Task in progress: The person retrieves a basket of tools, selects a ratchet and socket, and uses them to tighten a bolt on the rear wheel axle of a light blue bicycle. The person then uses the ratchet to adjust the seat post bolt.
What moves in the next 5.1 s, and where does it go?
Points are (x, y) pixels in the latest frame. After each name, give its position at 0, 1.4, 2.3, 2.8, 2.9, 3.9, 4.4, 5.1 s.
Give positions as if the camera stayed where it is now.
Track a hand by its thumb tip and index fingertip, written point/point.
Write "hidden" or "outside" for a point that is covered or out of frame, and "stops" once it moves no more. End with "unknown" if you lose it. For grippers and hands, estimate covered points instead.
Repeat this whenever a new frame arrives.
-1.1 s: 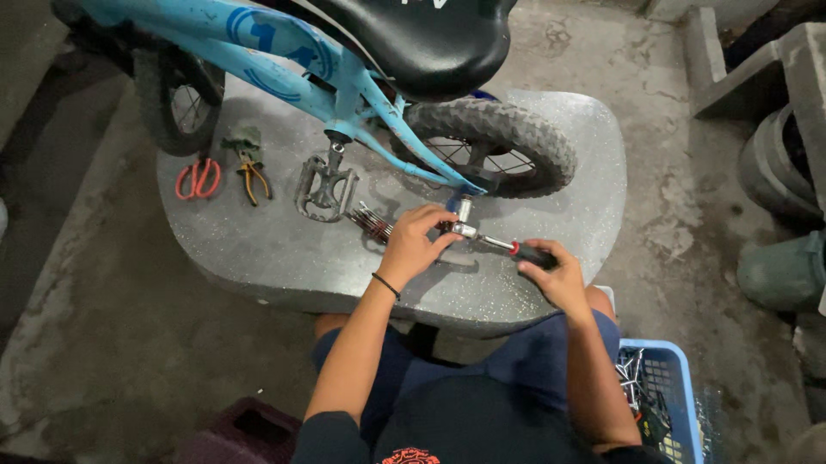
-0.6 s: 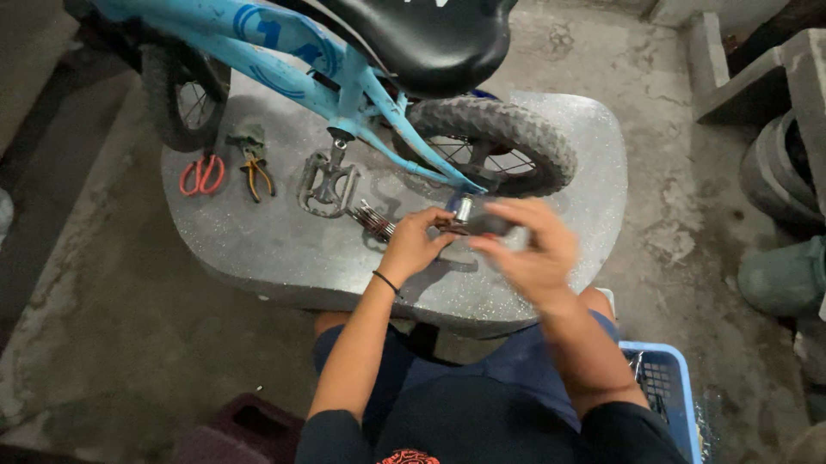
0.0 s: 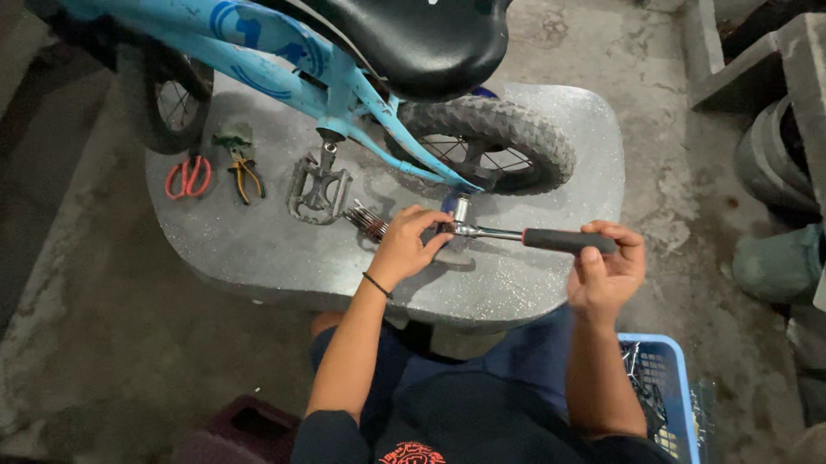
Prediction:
ratchet wrench with red and black handle: (529, 237) (521, 254) (525, 250) (534, 248) stops
left hand: (450, 238)/(448, 221) (466, 203)/(456, 217) (472, 209)/(453, 216) (457, 198)/(447, 214) (450, 197)/(445, 203) (456, 207)/(457, 195) stops
right hand: (590, 251)/(609, 237) (537, 267)/(550, 250) (534, 264)/(547, 242) (510, 239)/(523, 224) (482, 220)/(483, 217) (470, 199)/(467, 214) stops

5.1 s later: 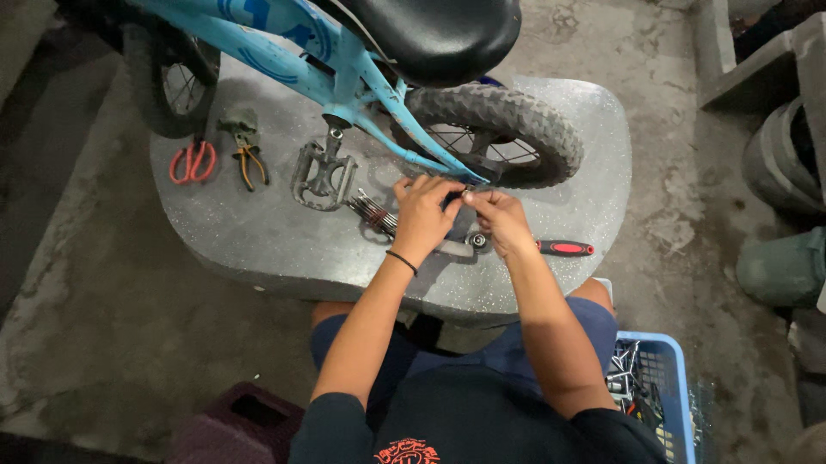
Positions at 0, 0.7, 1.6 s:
right hand: (472, 195)/(474, 204) (490, 196)/(479, 202) (483, 201)/(475, 207)

